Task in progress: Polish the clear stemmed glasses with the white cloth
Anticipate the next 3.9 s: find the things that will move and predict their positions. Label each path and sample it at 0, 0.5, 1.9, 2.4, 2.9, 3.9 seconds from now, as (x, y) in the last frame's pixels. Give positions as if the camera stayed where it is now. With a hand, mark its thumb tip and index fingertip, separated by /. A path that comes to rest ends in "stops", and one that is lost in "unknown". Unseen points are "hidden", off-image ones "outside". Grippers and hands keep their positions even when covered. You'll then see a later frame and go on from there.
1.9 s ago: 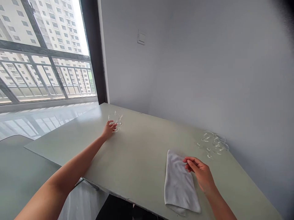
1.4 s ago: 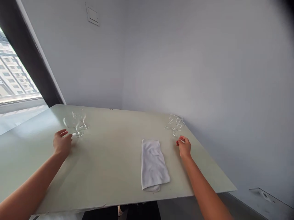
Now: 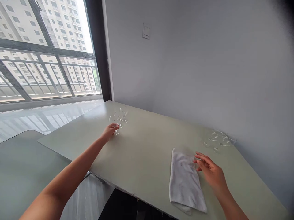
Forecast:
clear stemmed glass: hidden hidden (130, 136) (105, 130) (108, 129) (110, 130)
clear stemmed glass: hidden hidden (227, 143) (227, 143) (226, 143) (165, 149)
left hand: (121, 127)/(119, 126) (114, 129)/(112, 124) (131, 141)/(131, 141) (112, 135)/(109, 133) (114, 133)/(112, 132) (120, 152)/(122, 149)
right hand: (198, 161)/(195, 157) (207, 157)/(206, 154) (164, 160)/(161, 150) (215, 159)/(214, 158) (220, 147)/(225, 146) (160, 153)/(159, 146)

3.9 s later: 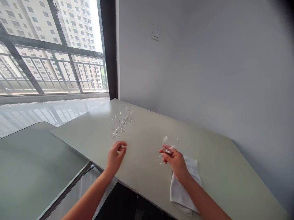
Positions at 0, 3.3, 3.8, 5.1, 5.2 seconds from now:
white cloth: (186, 186) (250, 214) (167, 166) (165, 149) (165, 148)
clear stemmed glass: (169, 149) (110, 135) stops
right hand: (163, 153)/(163, 146) (234, 200)/(241, 194) (162, 170)/(160, 156) (159, 148)/(160, 138) (159, 148)/(161, 137)

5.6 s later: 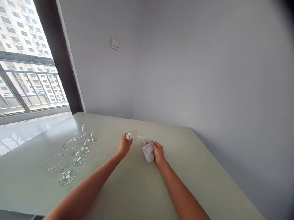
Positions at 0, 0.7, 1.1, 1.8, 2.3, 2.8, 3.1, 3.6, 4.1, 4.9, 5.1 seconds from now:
white cloth: (149, 151) (136, 151) (136, 161) (146, 161) (149, 163) (145, 166) (150, 160) (149, 159) (148, 157) (150, 150) (166, 138)
clear stemmed glass: (132, 136) (134, 144) (138, 149) (145, 151) (148, 150) (145, 153) (146, 149) (146, 148) (146, 147) (138, 144) (136, 138)
left hand: (131, 140)/(130, 138) (132, 144)/(132, 142) (133, 148)/(135, 145) (141, 155)/(144, 147) (146, 151)/(138, 152) (139, 153)/(137, 154) (140, 149)/(140, 146) (139, 146)/(140, 145) (140, 147)/(141, 145) (136, 147)/(130, 150) (134, 142)/(129, 145)
right hand: (151, 142)/(147, 145) (139, 152)/(139, 143) (138, 157)/(135, 150) (145, 160)/(143, 158) (148, 159)/(145, 155) (145, 160)/(142, 155) (148, 151)/(144, 148) (149, 151)/(145, 147) (147, 153)/(144, 149) (151, 150)/(148, 147) (158, 145)/(158, 137)

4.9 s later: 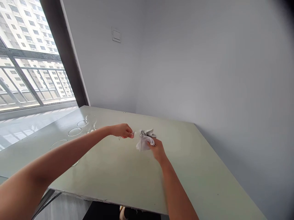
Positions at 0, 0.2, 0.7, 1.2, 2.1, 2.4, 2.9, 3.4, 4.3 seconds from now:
white cloth: (146, 140) (162, 129) (149, 139) (148, 145) (132, 145) (138, 149) (132, 163) stops
clear stemmed glass: (136, 134) (134, 129) (146, 139) (151, 134) (132, 134) (132, 131) (123, 129) (137, 133) (183, 128)
left hand: (133, 137)/(128, 139) (132, 133)/(128, 135) (142, 141)/(140, 142) (148, 142)/(148, 132) (138, 131)/(139, 137) (135, 129)/(138, 131) (128, 127)/(120, 121) (142, 143)/(135, 127) (137, 141)/(138, 138)
right hand: (148, 141)/(146, 138) (155, 137)/(155, 129) (156, 134)/(152, 135) (149, 137)/(143, 139) (135, 148)/(131, 145) (143, 139)/(139, 137) (134, 148)/(136, 147) unknown

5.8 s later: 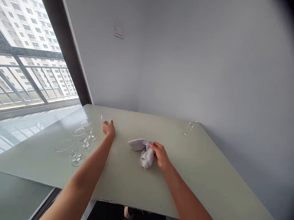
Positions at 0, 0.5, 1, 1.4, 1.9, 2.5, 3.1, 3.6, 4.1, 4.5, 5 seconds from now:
white cloth: (144, 152) (159, 149) (145, 148) (149, 154) (151, 155) (150, 152) (146, 154) (147, 152) (161, 133) (151, 146) (152, 140)
clear stemmed glass: (106, 121) (138, 127) (145, 139) (152, 143) (151, 145) (152, 144) (149, 146) (150, 146) (141, 138) (152, 150) (161, 138)
left hand: (112, 121)/(107, 121) (140, 132)/(136, 127) (142, 140)/(144, 132) (147, 142)/(151, 136) (150, 146)/(147, 146) (146, 144)/(148, 140) (143, 145)/(144, 141) (143, 145)/(141, 144) (136, 140)/(133, 142) (143, 150)/(143, 147) (152, 145)/(155, 143)
right hand: (149, 144)/(149, 147) (166, 138)/(164, 140) (154, 141)/(150, 139) (153, 141)/(149, 143) (154, 149)/(150, 148) (155, 143)/(150, 146) (152, 147)/(147, 150) (151, 150)/(148, 149) (154, 146)/(152, 138) (156, 140)/(152, 142) (157, 140)/(152, 141)

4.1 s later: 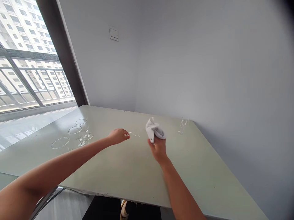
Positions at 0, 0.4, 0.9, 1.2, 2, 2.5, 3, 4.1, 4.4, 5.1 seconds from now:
white cloth: (154, 130) (145, 143) (146, 138) (139, 153) (132, 147) (136, 152) (136, 152) (136, 152) (133, 150) (149, 143)
clear stemmed glass: (134, 134) (143, 144) (152, 132) (141, 133) (114, 124) (156, 124) (172, 123) stops
clear stemmed glass: (85, 128) (85, 128) (85, 128) (85, 128) (85, 128) (85, 128) (85, 128) (85, 129) (86, 129) (121, 125)
left hand: (131, 137)/(128, 139) (137, 146)/(137, 143) (146, 141)/(149, 139) (144, 132)/(143, 129) (113, 119)/(111, 121) (144, 137)/(137, 122) (131, 138)/(130, 134) unknown
right hand: (147, 141)/(145, 134) (149, 136)/(145, 138) (149, 136)/(145, 137) (144, 140)/(142, 146) (137, 150)/(137, 140) (152, 131)/(151, 129) (170, 126)/(170, 125) (140, 142)/(140, 143) (134, 146)/(136, 143) (154, 134)/(148, 135)

